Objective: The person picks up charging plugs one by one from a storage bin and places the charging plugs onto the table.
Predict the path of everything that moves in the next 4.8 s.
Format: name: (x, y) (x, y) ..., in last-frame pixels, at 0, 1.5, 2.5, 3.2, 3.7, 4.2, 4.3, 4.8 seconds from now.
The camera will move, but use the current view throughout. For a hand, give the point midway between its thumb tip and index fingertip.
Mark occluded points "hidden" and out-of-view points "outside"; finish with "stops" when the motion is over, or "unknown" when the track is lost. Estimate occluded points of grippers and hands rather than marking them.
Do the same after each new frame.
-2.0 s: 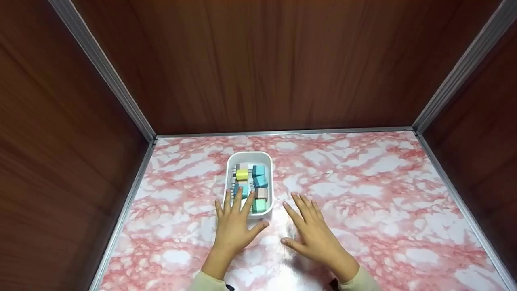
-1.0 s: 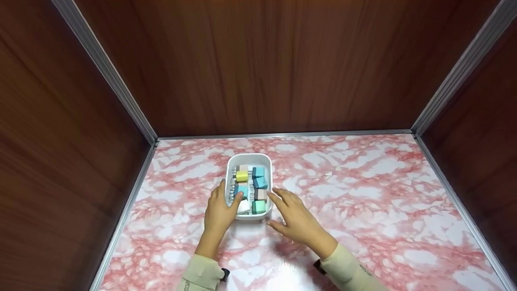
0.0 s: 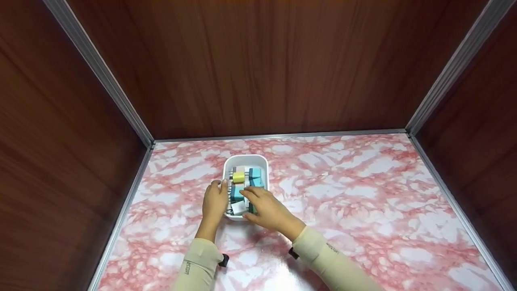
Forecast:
white charging plug: (238, 208) (238, 208) (241, 206) (250, 201) (256, 197) (262, 194) (264, 194) (274, 190)
right hand: (246, 200) (242, 207) (247, 205) (256, 201) (259, 197) (266, 193) (268, 192) (277, 189)

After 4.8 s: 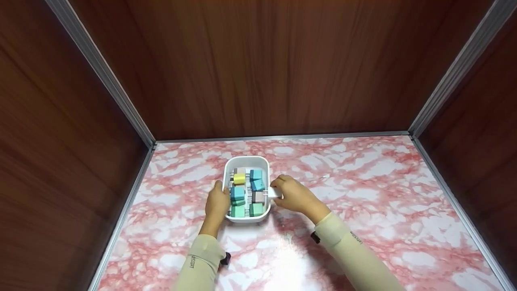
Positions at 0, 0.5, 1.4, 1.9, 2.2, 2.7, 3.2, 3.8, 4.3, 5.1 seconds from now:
white charging plug: (275, 192) (279, 188) (282, 198) (282, 205) (281, 209) stops
right hand: (277, 191) (283, 187) (284, 199) (284, 204) (286, 207) (286, 208) (287, 209) (285, 207) (283, 198) (272, 189)

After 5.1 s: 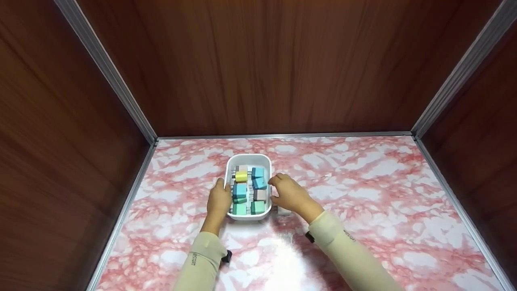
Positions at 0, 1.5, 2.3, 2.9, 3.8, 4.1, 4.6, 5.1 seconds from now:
blue charging plug: (240, 190) (240, 190) (238, 190) (237, 190) (245, 186) (249, 185) (254, 185) (257, 186)
right hand: (274, 187) (250, 188) (243, 188) (243, 187) (250, 184) (254, 183) (259, 183) (262, 183)

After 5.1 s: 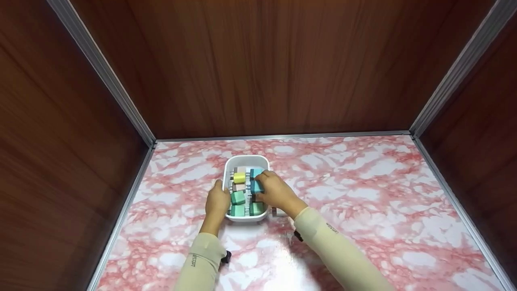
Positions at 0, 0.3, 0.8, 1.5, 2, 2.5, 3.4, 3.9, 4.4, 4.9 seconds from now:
blue charging plug: (255, 187) (258, 186) (265, 186) (273, 186) (278, 187) (281, 188) (282, 192) stops
right hand: (260, 184) (263, 184) (268, 183) (277, 183) (282, 185) (284, 186) (285, 191) stops

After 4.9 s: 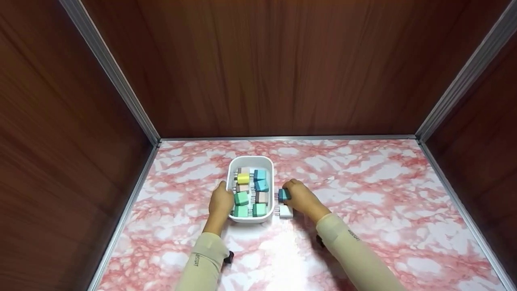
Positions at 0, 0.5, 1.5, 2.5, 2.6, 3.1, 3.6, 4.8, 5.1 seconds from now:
right hand: (287, 193) (287, 193) (287, 189) (272, 183) (270, 184) (264, 188) (264, 189) stops

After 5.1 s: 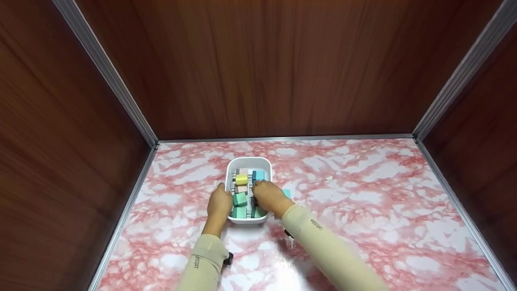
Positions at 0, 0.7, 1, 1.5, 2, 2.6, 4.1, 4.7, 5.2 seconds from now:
pink charging plug: (257, 199) (256, 198) (256, 197) (255, 196) (256, 194) (260, 188) (278, 176) (281, 177) (281, 180)
right hand: (263, 194) (261, 194) (261, 194) (261, 194) (260, 194) (265, 188) (281, 177) stops

